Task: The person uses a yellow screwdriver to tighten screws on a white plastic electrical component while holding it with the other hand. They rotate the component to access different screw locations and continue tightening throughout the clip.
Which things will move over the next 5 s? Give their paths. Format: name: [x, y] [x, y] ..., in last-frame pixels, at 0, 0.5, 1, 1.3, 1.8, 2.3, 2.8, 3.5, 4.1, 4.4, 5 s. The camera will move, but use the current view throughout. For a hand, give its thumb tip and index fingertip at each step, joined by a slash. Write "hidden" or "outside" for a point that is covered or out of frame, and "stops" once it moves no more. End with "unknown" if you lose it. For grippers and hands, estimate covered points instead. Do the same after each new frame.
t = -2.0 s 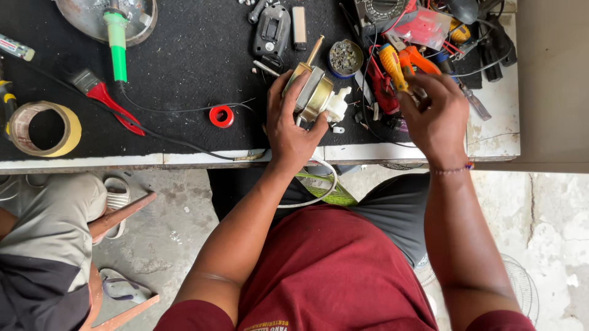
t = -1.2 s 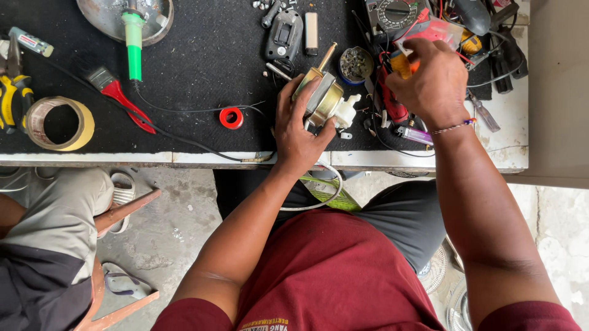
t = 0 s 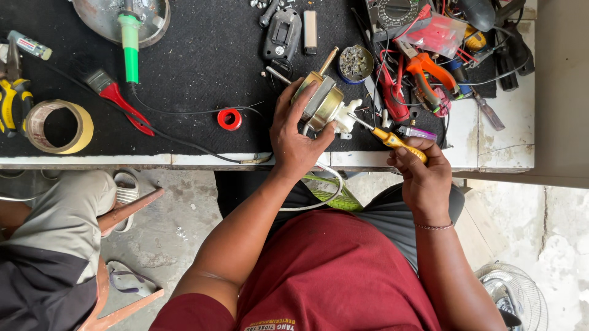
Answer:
right hand: [400, 151]/[407, 144] [397, 148]/[404, 142] [397, 157]/[405, 144] [406, 152]/[407, 140] [418, 149]/[400, 144] [427, 148]/[408, 149] [418, 148]/[408, 148] [425, 149]/[406, 144] [420, 148]/[396, 155] [405, 153]/[406, 145] [407, 152]/[412, 145]

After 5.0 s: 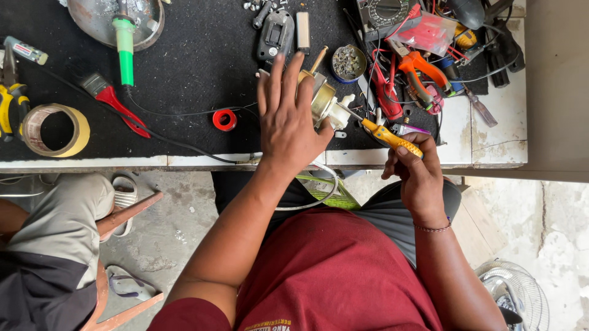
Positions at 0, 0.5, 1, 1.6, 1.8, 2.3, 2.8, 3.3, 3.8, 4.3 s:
left hand: [326, 122]/[313, 81] [328, 117]/[339, 99] [321, 119]/[332, 101] [319, 121]/[331, 104] [319, 122]/[330, 107] stops
right hand: [401, 150]/[405, 143] [396, 151]/[402, 143] [402, 149]/[403, 136] [408, 150]/[393, 146] [394, 158]/[405, 145] [391, 160]/[398, 158] [410, 145]/[403, 158] [389, 161]/[402, 154] [402, 152]/[392, 163] [390, 160]/[409, 148]

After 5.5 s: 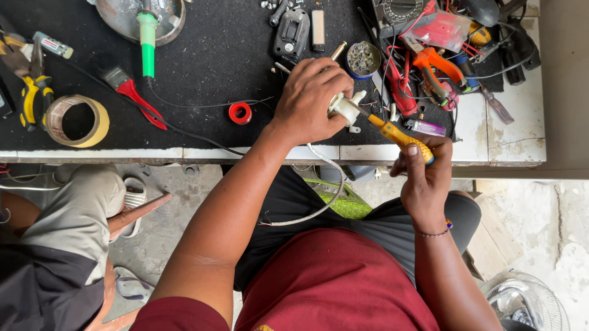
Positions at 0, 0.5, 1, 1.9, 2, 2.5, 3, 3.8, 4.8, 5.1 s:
yellow-handled screwdriver: [389, 131] [388, 132] [388, 133] [401, 147] [395, 156] [379, 154] [373, 153] [371, 155] [369, 157] [371, 152]
left hand: [342, 109]/[344, 98] [343, 110]/[345, 99] [344, 108]/[345, 98] [328, 132]/[345, 100] [324, 129]/[344, 100] stops
right hand: [415, 147]/[418, 150] [418, 143]/[409, 153] [405, 150]/[416, 148] [423, 158]/[418, 148] [416, 165]/[412, 155] [396, 165]/[393, 156] [389, 166]/[387, 156] [386, 168]/[384, 158] [374, 175]/[383, 158] [396, 162]/[387, 166]

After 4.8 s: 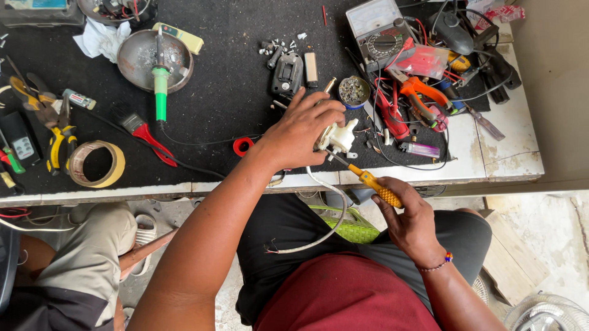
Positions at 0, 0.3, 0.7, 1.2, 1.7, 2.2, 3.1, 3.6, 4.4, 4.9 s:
right hand: [374, 197]/[380, 179] [394, 183]/[387, 187] [394, 182]/[388, 182] [390, 184]/[400, 177] [400, 178]/[394, 183] [388, 184]/[396, 182] [390, 184]/[397, 179] [390, 180]/[391, 181] [379, 189]/[383, 178] [389, 171]/[380, 187]

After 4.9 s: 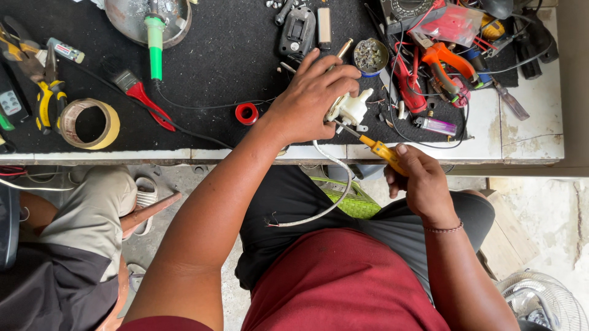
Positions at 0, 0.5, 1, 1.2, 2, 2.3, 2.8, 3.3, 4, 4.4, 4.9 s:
metal fan motor with white plastic gearbox and cord: [336, 98] [337, 98] [337, 99] [336, 99] [335, 99] [334, 99] [331, 98] [328, 96] [317, 98] [314, 89] [320, 95]
yellow-handled screwdriver: [380, 150] [378, 151] [375, 149] [376, 153] [371, 155] [405, 135] [447, 101] [436, 98] [444, 104] stops
left hand: [330, 123]/[351, 96] [327, 122]/[351, 99] [325, 120]/[350, 99] [326, 121]/[350, 99] [328, 124]/[350, 100] [329, 125]/[350, 98] [342, 124]/[355, 89] [336, 119]/[349, 89] [326, 117]/[328, 77] [323, 104]/[303, 62] [325, 107]/[311, 67]
right hand: [401, 147]/[389, 164] [378, 160]/[380, 140] [383, 152]/[375, 153] [384, 152]/[373, 143] [373, 156]/[363, 152] [407, 145]/[410, 127] [440, 115]/[459, 101] [429, 109]/[445, 94] [317, 163]/[329, 138] [321, 169]/[325, 146] [342, 178]/[340, 168]

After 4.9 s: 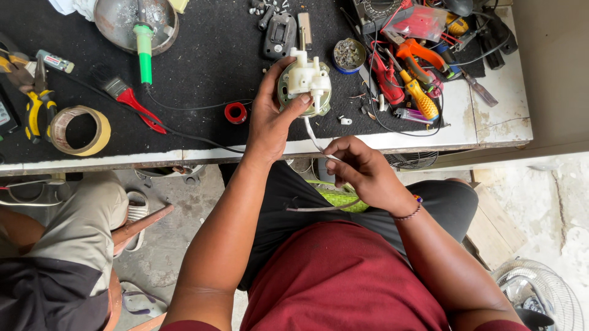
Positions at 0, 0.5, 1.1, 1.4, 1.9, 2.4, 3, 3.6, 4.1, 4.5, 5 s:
metal fan motor with white plastic gearbox and cord: [304, 86] [305, 94] [321, 122] [321, 130] [317, 135] [318, 112] [331, 90] [314, 89] [304, 76] [310, 85] [309, 83]
left hand: [309, 97]/[293, 62] [312, 104]/[295, 65] [319, 134]/[321, 88] [315, 139]/[324, 93] [306, 143]/[317, 105] [306, 99]/[298, 75] [336, 114]/[304, 70] [333, 113]/[298, 67] [322, 105]/[282, 52] [330, 106]/[288, 64] [333, 108]/[286, 62]
right hand: [330, 165]/[328, 156] [363, 149]/[353, 142] [378, 140]/[363, 125] [363, 136]/[353, 119] [346, 143]/[341, 103] [343, 124]/[339, 98] [356, 105]/[351, 86] [351, 115]/[347, 83] [439, 103]/[405, 96] [376, 122]/[374, 123] [343, 124]/[342, 118]

